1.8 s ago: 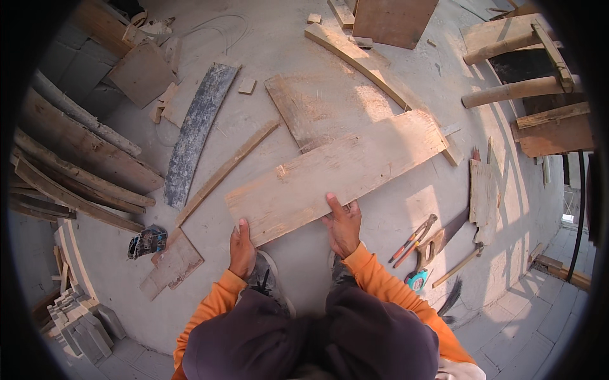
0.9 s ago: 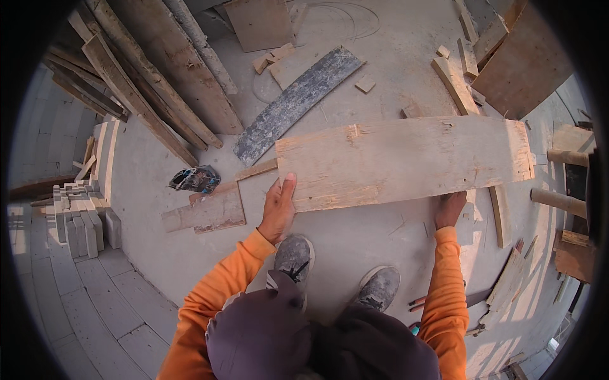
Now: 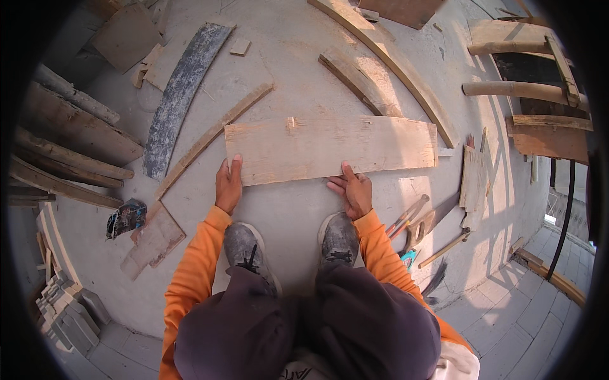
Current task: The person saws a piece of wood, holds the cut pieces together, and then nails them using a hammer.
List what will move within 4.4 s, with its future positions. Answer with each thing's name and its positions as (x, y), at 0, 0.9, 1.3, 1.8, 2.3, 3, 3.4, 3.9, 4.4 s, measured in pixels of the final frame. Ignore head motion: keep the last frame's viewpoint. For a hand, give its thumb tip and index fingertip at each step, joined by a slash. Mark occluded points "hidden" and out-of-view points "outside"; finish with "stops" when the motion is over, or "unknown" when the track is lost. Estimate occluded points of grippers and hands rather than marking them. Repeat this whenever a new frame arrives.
wide plywood board: (331, 147) (327, 156) (307, 178) (326, 144) (313, 140) (300, 139) (302, 137) (306, 137) (299, 122)
left hand: (238, 156)/(241, 158) (227, 168)/(231, 173) (204, 190)/(210, 192) (225, 171)/(224, 180) (236, 167)/(230, 172) (239, 165)/(233, 163) (241, 166)/(234, 161) (240, 166)/(232, 164) (231, 153)/(226, 148)
right hand: (344, 162)/(339, 171) (336, 175)/(333, 184) (313, 198)/(309, 207) (329, 173)/(330, 183) (287, 182)/(279, 172) (291, 175)/(282, 166) (290, 176)/(282, 165) (299, 143)/(306, 105) (296, 121)/(308, 85)

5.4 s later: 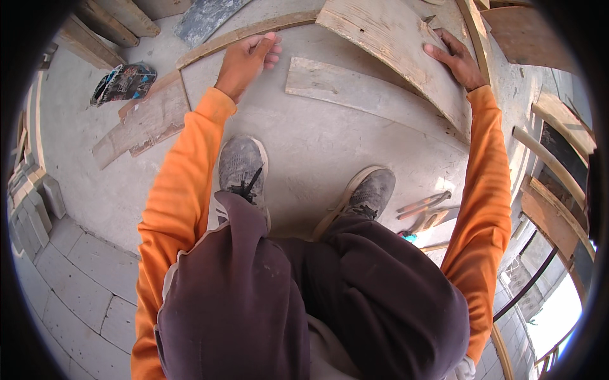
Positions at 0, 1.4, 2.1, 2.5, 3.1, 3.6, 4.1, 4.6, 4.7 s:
wide plywood board: (404, 47) (385, 83) (386, 86) (391, 82) (393, 88) (390, 84) stops
left hand: (273, 31)/(280, 42) (295, 77)/(280, 75) (294, 77)/(282, 76) (295, 76)/(280, 73) (290, 76)/(279, 75) (295, 76)/(279, 74) (296, 75)/(280, 73) stops
right hand: (424, 47)/(423, 36) (368, 77)/(388, 52) (368, 78)/(388, 50) (358, 99)/(364, 67) (361, 114)/(354, 87) (361, 113)/(356, 86) stops

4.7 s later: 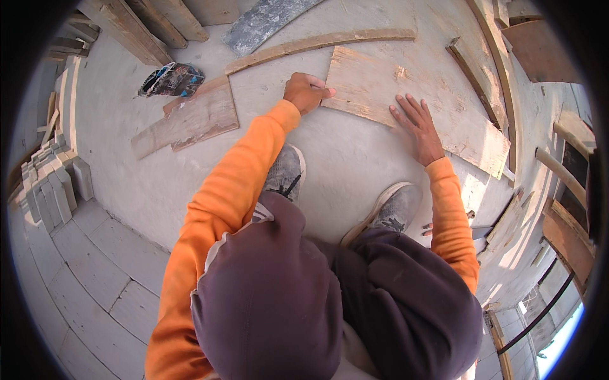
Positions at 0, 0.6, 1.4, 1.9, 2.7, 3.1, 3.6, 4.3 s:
wide plywood board: (422, 102) (421, 106) (423, 109) (423, 109) (423, 109) (423, 109) (423, 109) (409, 108)
black and blue nail pouch: (173, 80) (173, 80) (193, 105) (196, 112) (208, 113) (201, 113) (190, 111) (197, 112)
left hand: (334, 92)/(322, 90) (334, 95)/(323, 90) (190, 124)/(191, 119) (184, 121)/(189, 121) (200, 114)/(202, 96) (195, 115)/(196, 96) (174, 120)/(181, 107) (287, 80)/(285, 83)
right hand: (395, 130)/(392, 106) (377, 124)/(363, 108) (379, 131)/(369, 109) (381, 133)/(370, 109) (370, 135)/(365, 110) (362, 134)/(358, 109) (366, 129)/(356, 106) (493, 177)/(490, 175)

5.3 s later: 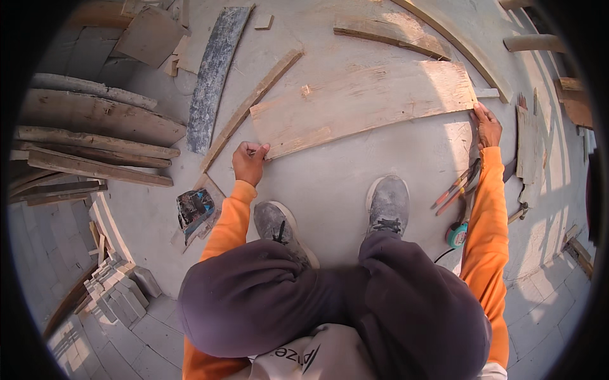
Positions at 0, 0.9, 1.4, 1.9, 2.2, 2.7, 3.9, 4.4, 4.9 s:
wide plywood board: (366, 102) (366, 104) (369, 102) (372, 101) (369, 102) (364, 103) (336, 104) stops
wooden-handled hammer: (518, 214) (518, 214) (518, 214) (518, 214) (518, 214) (512, 227) (237, 181) (232, 180) (226, 180)
left hand: (267, 144)/(261, 150) (271, 145)/(265, 151) (269, 147)/(263, 152) (266, 146)/(259, 150) (263, 147)/(256, 151) (274, 146)/(268, 150) (274, 144)/(274, 141) (277, 147)/(278, 143) (279, 146)/(279, 144)
right hand: (476, 105)/(475, 103) (480, 106)/(479, 104) (478, 106)/(478, 103) (476, 105)/(476, 103) (502, 169)/(505, 170) (508, 229)/(503, 238) (362, 177)/(350, 156) (358, 177)/(348, 156) (352, 177)/(345, 156)

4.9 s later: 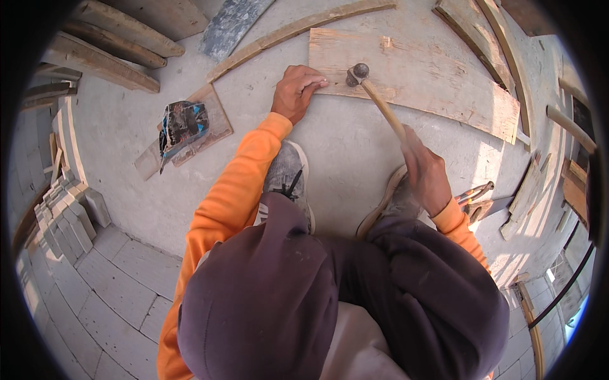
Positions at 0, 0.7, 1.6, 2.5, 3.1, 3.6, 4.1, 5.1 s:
wooden-handled hammer: (381, 103) (345, 91) (331, 85) (291, 102) (288, 100) (286, 101) (274, 114) (255, 123)
left hand: (320, 83)/(323, 80) (325, 84)/(324, 80) (323, 85)/(326, 82) (318, 79)/(310, 71) (319, 77)/(311, 73) (320, 77)/(311, 73) stops
right hand: (404, 151)/(407, 127) (392, 147)/(392, 117) (393, 142)/(392, 113) (400, 137)/(398, 111) (398, 133)/(397, 107) (399, 133)/(396, 107) (396, 136)/(393, 110) (399, 139)/(396, 113)

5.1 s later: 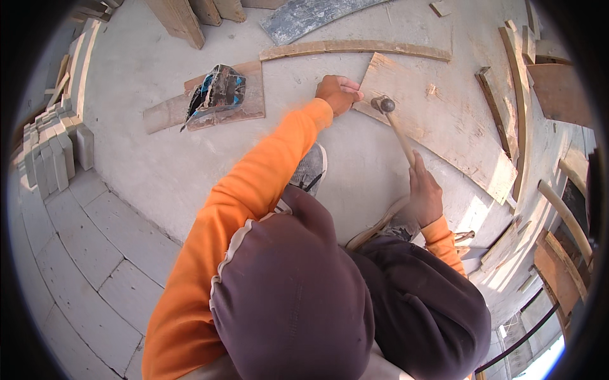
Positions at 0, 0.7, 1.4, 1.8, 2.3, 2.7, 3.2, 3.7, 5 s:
wide plywood board: (443, 123) (446, 119) (448, 115) (460, 103) (442, 118) (443, 120) (451, 133) (456, 135) (429, 132)
wooden-handled hammer: (401, 135) (440, 159) (466, 169) (482, 166) (483, 183) (459, 196) (471, 225) (480, 223) (503, 212)
narrow pale wood strip: hidden (436, 145) (452, 137) (463, 117) (506, 203) stops
left hand: (362, 96)/(356, 90) (372, 84)/(367, 82) (394, 65)/(388, 62) (414, 44)/(410, 44) (361, 88)/(361, 80) (355, 91)/(349, 74) (391, 139)/(430, 93) (391, 131)/(428, 89) (371, 136)/(401, 87)
right hand: (413, 174)/(419, 151) (435, 198)/(444, 182) (452, 205)/(461, 190) (464, 203)/(472, 188) (463, 215)/(471, 206) (449, 225)/(453, 219) (453, 243)/(452, 240) (466, 233)/(460, 231) (474, 195)/(504, 194)

